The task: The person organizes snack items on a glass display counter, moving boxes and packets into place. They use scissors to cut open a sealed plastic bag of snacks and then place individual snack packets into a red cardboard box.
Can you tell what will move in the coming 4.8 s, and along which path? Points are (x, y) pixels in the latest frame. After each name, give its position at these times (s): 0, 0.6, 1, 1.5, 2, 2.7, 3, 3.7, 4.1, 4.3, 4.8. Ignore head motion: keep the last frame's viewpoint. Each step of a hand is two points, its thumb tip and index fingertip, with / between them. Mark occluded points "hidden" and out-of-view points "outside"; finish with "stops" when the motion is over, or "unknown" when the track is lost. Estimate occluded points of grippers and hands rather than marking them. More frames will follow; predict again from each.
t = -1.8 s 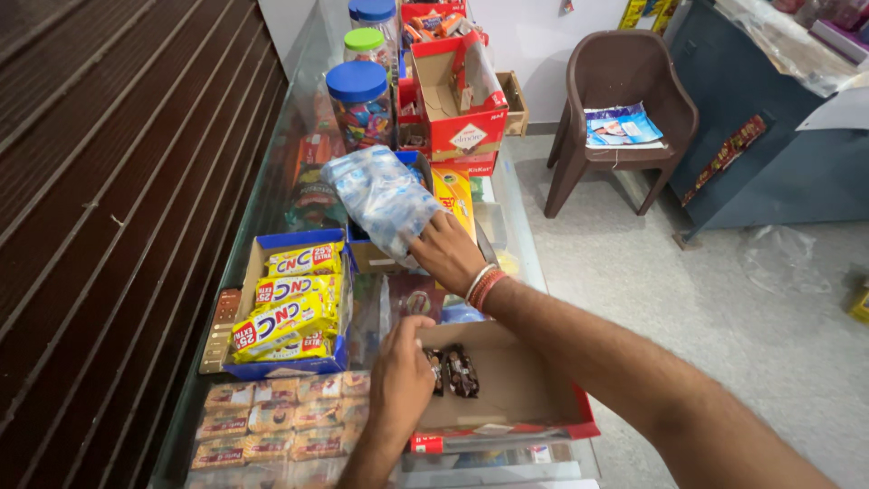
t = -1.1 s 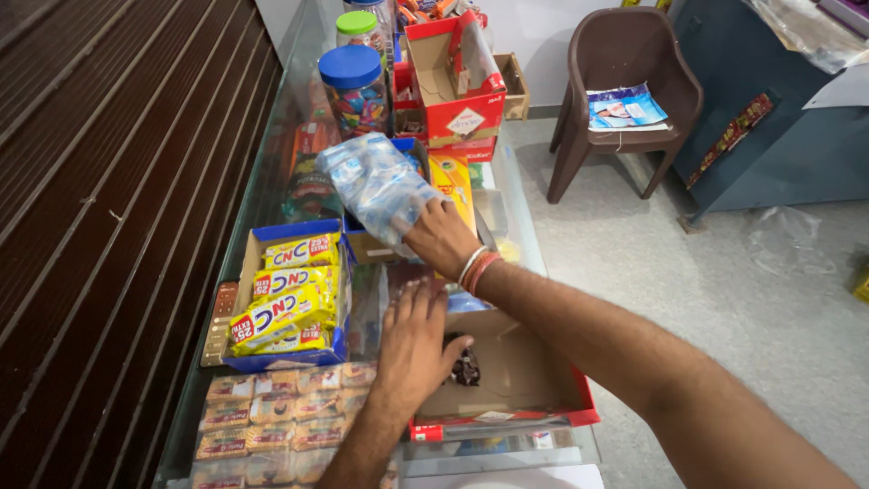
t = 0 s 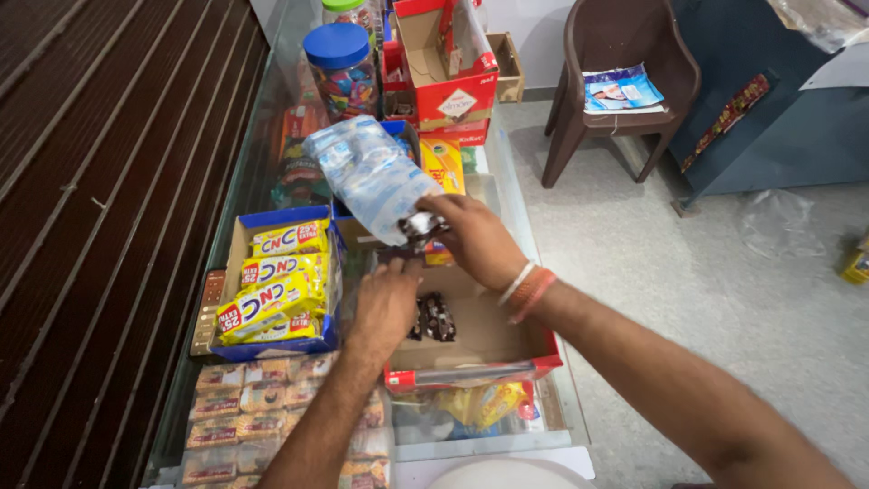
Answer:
handful of dark brown snack packets: (422, 227) (500, 223) (501, 218) (514, 199) (430, 294) (424, 302) stops
left hand: (411, 282)/(415, 267) (412, 282)/(412, 273) (414, 283)/(413, 275) (425, 285)/(419, 261) (255, 266)/(248, 244) (204, 330)/(195, 330) (194, 288)/(195, 303) (200, 281)/(197, 295) (208, 295)/(202, 293) (220, 298)/(202, 287) (219, 311)/(207, 287)
right hand: (437, 237)/(422, 204) (499, 230)/(499, 218) (497, 220)/(500, 214) (516, 202)/(513, 195) (425, 315)/(421, 274) (419, 325)/(417, 284) stops

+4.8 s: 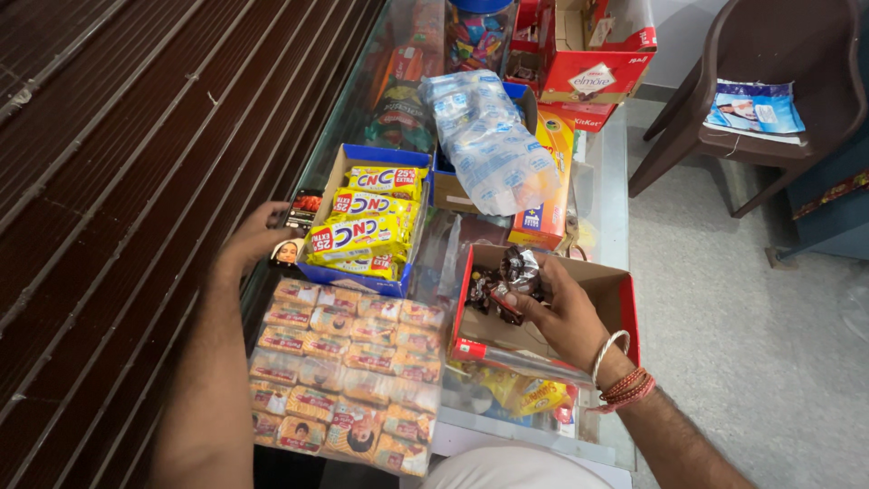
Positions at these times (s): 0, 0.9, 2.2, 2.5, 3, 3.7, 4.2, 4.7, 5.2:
left hand: (300, 234)/(291, 208) (290, 221)/(294, 209) (309, 226)/(292, 193) (295, 226)/(286, 184) (304, 232)/(274, 188) (315, 217)/(274, 199) (316, 209)/(270, 203) (300, 194)/(284, 215) (307, 203)/(284, 220)

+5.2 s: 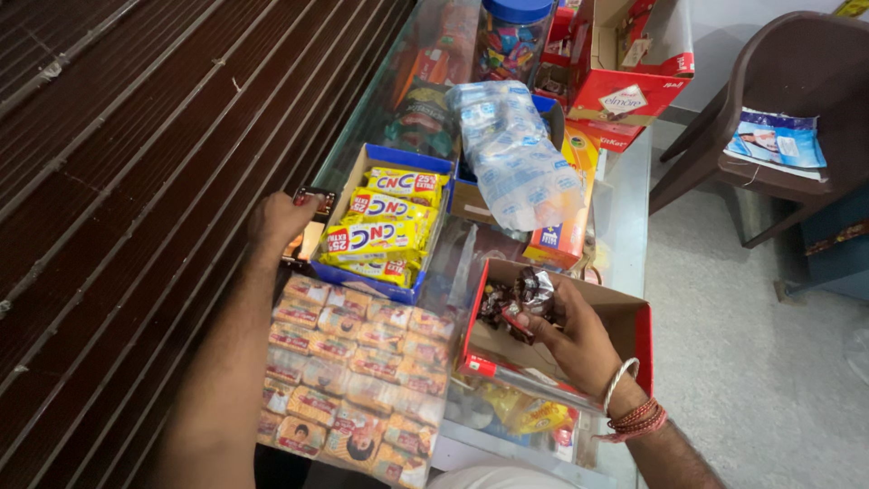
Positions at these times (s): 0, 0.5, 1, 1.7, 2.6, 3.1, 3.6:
handful of dark brown snack packets: (530, 297) (530, 299) (529, 300) (535, 297) (612, 302) (571, 313) (568, 322)
small dark box with a woman's face: (308, 225) (305, 227) (306, 229) hidden (361, 248) stops
left hand: (319, 200)/(294, 214) (321, 200)/(291, 214) (305, 188)/(293, 215) (360, 168)/(349, 155) (584, 338)/(577, 275) (563, 334)/(558, 282) (565, 343)/(563, 290)
right hand: (526, 321)/(529, 284) (523, 320)/(528, 282) (522, 321)/(528, 284) (524, 317)/(532, 277) (631, 311)/(622, 290) (592, 335)/(602, 297) (580, 327)/(602, 299)

